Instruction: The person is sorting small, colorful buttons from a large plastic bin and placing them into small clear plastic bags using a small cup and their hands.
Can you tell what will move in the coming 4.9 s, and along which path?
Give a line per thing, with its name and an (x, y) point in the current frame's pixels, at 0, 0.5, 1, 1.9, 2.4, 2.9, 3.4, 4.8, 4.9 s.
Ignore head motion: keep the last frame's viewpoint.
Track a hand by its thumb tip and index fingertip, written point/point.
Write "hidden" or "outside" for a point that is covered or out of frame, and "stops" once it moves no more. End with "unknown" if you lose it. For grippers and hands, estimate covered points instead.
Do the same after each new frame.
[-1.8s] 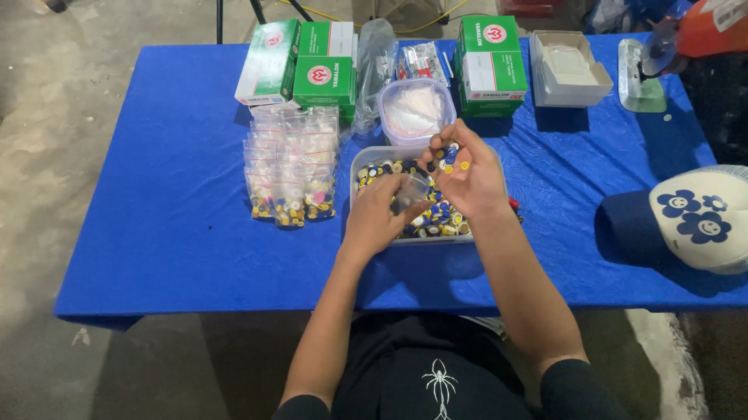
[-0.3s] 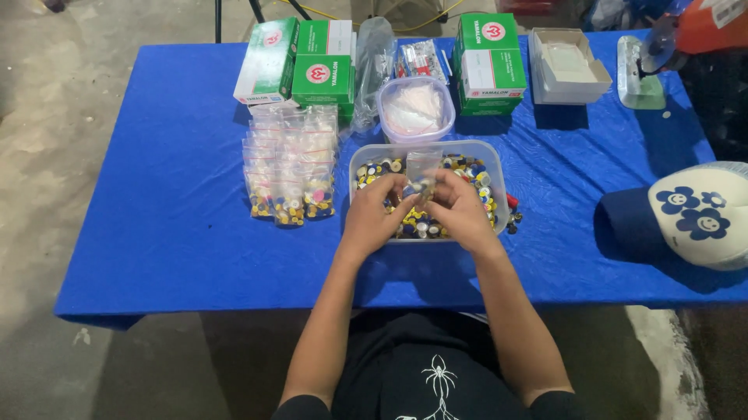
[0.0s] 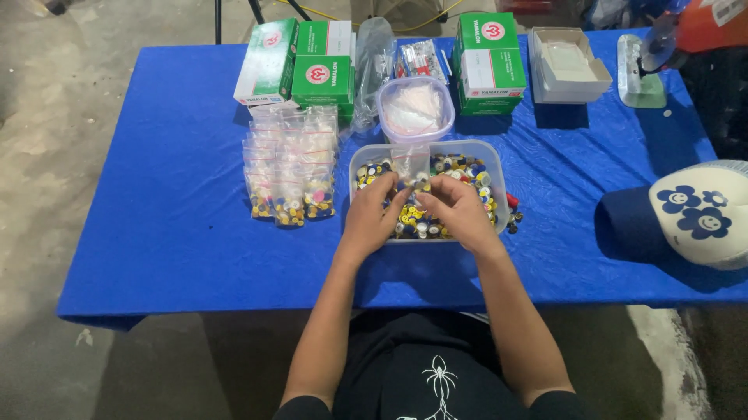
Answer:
small clear zip bag for buttons: (410, 169) (423, 177) (419, 179) (419, 212) (417, 197) (420, 171) (407, 172) hidden hidden
left hand: (410, 191)/(402, 192) (419, 199)/(407, 197) (418, 198)/(400, 210) (411, 189)/(401, 212) (409, 183)/(408, 192) (416, 196)/(406, 196) (409, 193)/(397, 189) (227, 210)/(260, 181) (247, 197)/(272, 164)
right hand: (414, 197)/(414, 192) (414, 200)/(411, 193) (429, 186)/(424, 191) (422, 199)/(418, 206) (412, 194)/(409, 196) (420, 196)/(418, 179) stops

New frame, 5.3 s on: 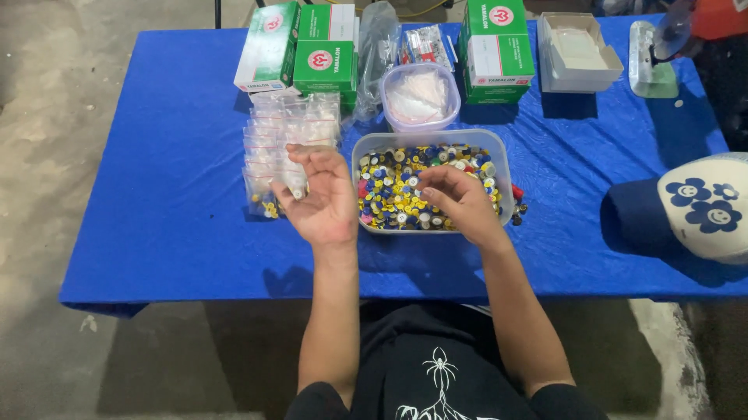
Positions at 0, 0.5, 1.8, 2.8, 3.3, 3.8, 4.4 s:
small clear zip bag with red strip: hidden hidden (420, 105) (430, 118) (426, 120) (419, 107) (426, 105)
left hand: (275, 183)/(287, 147) (340, 151)/(377, 135) (424, 105)/(416, 106) (435, 116)/(437, 114) (421, 116)/(421, 118) (404, 99)/(407, 99) (396, 99)/(405, 97)
right hand: (421, 191)/(417, 176) (392, 211)/(411, 220) (436, 121)/(437, 94) (439, 106)/(445, 116) (428, 126)/(435, 131) (438, 126)/(444, 132) (458, 105)/(454, 102)

